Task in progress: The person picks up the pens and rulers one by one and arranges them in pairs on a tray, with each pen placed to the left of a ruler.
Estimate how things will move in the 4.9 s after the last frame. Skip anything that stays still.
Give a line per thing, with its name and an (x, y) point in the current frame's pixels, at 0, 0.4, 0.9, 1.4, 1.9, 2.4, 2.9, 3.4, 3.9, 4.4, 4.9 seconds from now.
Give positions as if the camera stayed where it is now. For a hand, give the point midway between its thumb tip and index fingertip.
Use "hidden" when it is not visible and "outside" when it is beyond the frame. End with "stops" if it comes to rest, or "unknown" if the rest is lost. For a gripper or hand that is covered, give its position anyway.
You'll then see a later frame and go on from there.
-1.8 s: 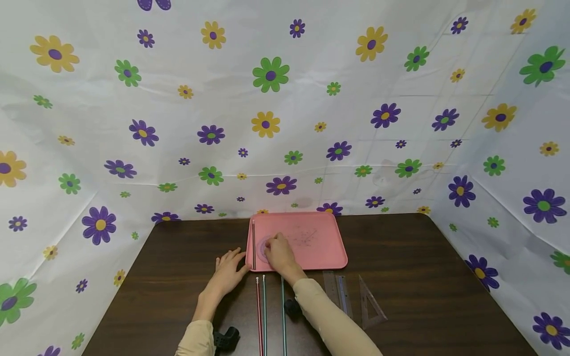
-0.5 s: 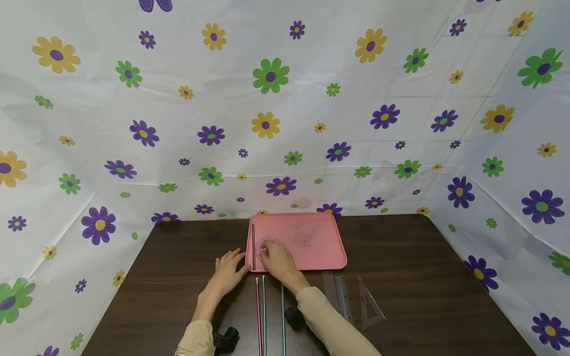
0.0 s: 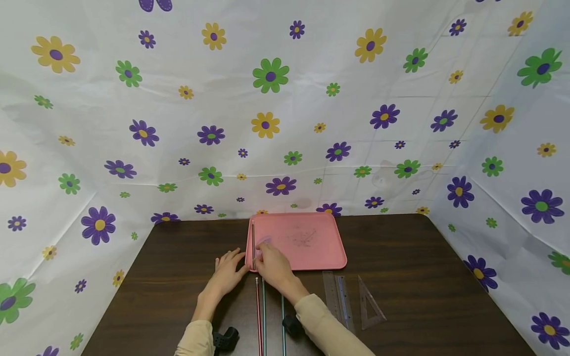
right hand: (259, 255) (258, 261) (257, 269) (255, 275) (254, 280) (256, 286) (257, 296) (256, 296) (254, 297) (253, 293) (253, 283)

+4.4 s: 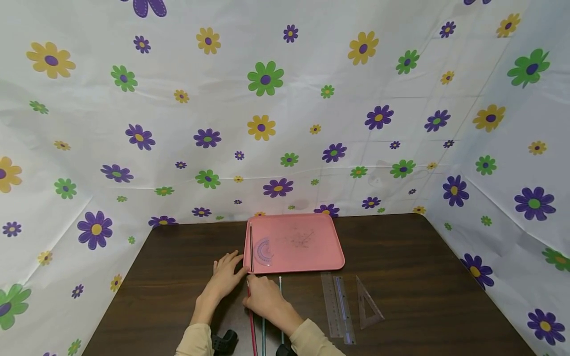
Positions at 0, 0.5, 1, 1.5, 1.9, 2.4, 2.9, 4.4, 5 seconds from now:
red pencil: (252, 317) (255, 315) (259, 309) (264, 303) (268, 295) (273, 283) (276, 273) (279, 261) (278, 255)
right hand: (251, 295) (251, 285) (254, 281) (257, 276) (261, 271) (269, 263) (274, 255) (279, 250) (278, 247)

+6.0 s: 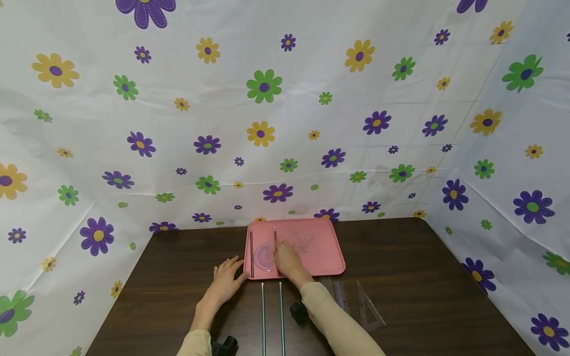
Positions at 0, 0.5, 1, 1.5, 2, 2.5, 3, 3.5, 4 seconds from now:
right hand: (278, 249) (276, 249) (276, 250) (276, 253) (278, 256) (284, 259) (292, 262) (303, 269) (316, 278)

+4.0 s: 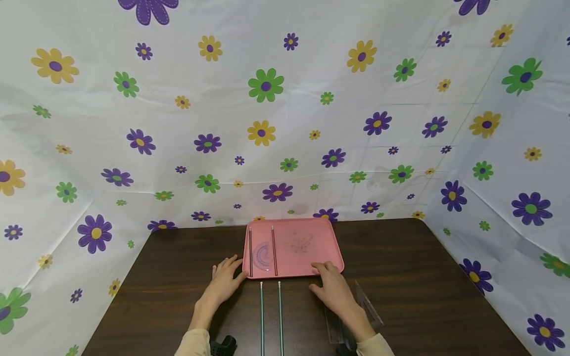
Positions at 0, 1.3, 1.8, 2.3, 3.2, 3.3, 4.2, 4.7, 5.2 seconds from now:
right hand: (315, 278) (324, 297) (323, 299) (322, 297) (326, 299) (326, 299) (322, 302) (322, 297) (320, 297)

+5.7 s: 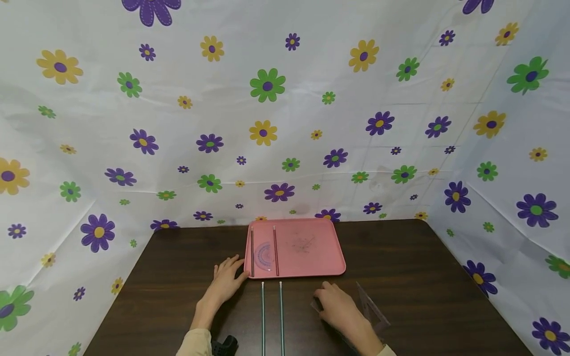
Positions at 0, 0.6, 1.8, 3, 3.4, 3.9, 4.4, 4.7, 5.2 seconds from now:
clear ruler with blue stripe: hidden hidden (358, 325) (357, 326) (357, 327) (346, 318) stops
right hand: (323, 310) (323, 308) (318, 303) (321, 304) (321, 305) (321, 311) (328, 324) (327, 321) (317, 312)

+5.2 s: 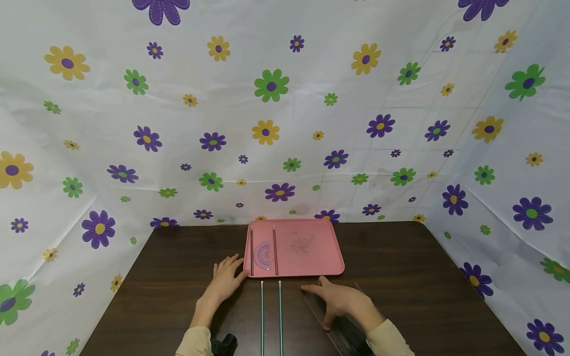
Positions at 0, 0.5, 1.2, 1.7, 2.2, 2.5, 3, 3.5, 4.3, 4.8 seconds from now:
clear straight ruler: (326, 322) (326, 323) (327, 320) (323, 313) (318, 305) (315, 295) (308, 282) (300, 272) (293, 257) (290, 254)
right hand: (316, 311) (320, 313) (316, 303) (313, 295) (310, 281) (309, 274) (304, 261) (299, 251) (295, 237) (293, 237)

